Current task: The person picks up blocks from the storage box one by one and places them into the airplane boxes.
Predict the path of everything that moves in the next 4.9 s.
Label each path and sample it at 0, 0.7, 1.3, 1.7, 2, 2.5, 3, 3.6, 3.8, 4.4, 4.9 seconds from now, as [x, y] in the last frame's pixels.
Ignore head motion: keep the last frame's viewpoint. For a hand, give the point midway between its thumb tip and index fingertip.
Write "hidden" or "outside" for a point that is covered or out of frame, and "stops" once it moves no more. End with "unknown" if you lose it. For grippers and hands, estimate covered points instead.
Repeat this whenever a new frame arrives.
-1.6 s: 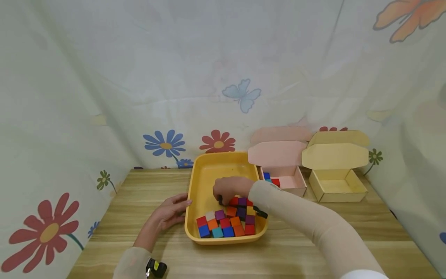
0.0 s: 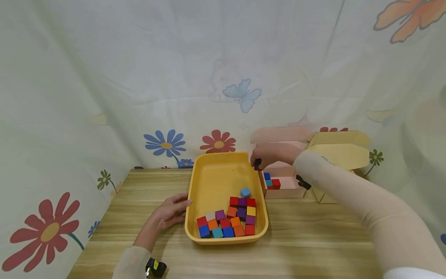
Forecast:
dark purple block: [257, 164] [275, 169] [282, 179] [283, 180] stops
right hand: [250, 169] [271, 174] [278, 182] [275, 183] [274, 184] [272, 181] [264, 166] [238, 172] [227, 180] [204, 212] [204, 218]

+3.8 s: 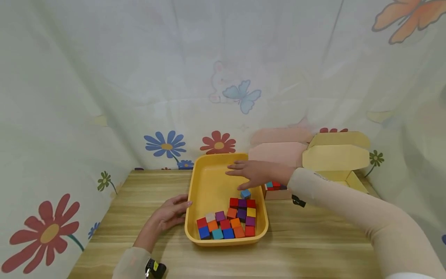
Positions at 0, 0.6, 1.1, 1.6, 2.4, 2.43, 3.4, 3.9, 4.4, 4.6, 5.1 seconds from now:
natural wood block: [210, 217] [210, 217] [209, 217] [212, 207] [239, 178] [241, 176] [282, 170] [287, 173] [291, 181] stops
right hand: [227, 181] [204, 213] [204, 219] [207, 210] [233, 179] [235, 178] [280, 169] [284, 173] [284, 182] [282, 184] [281, 184]

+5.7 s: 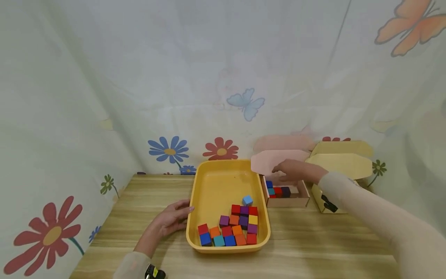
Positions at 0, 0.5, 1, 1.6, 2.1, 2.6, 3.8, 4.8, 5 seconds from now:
red block: [203, 229] [203, 229] [203, 229] [203, 229] [203, 229] [207, 227] [213, 211] [231, 190] [237, 187]
right hand: [268, 177] [253, 172] [240, 178] [216, 200] [201, 224] [202, 226] [207, 212] [225, 190] [231, 187]

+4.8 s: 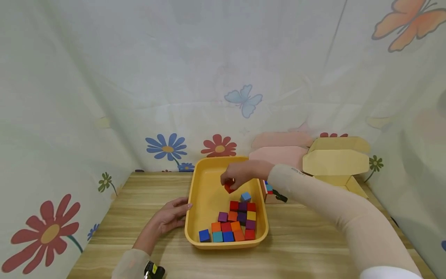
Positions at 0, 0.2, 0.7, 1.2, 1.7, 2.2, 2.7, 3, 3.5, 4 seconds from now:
red block: [229, 187] [236, 184] [248, 179] [262, 174] [272, 174] [273, 177] stops
right hand: [223, 187] [229, 184] [241, 179] [256, 176] [264, 176] [266, 179] [264, 181] [268, 186] [265, 181] [257, 170]

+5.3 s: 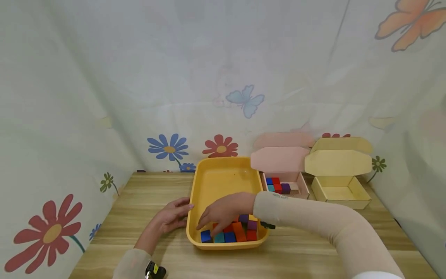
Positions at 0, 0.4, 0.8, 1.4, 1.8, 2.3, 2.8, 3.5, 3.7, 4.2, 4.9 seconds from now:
blue block: [206, 236] [207, 237] [207, 238] [216, 221] [229, 210] [243, 199] [263, 189] [283, 184] [281, 186] [278, 188] [279, 190]
right hand: [200, 232] [202, 241] [203, 242] [210, 223] [223, 211] [236, 201] [255, 191] [275, 185] [273, 187] [270, 191] [268, 186]

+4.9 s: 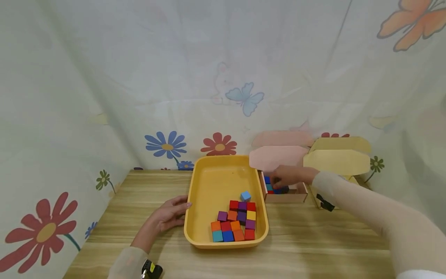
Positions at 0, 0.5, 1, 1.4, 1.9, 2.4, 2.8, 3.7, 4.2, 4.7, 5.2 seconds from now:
orange block: [216, 226] [216, 226] [216, 226] [216, 226] [216, 226] [216, 226] [216, 228] [217, 228] [216, 227] [216, 221] [227, 204]
right hand: [267, 185] [261, 165] [245, 172] [231, 184] [216, 203] [211, 224] [214, 228] [214, 231] [212, 230] [212, 223] [223, 204]

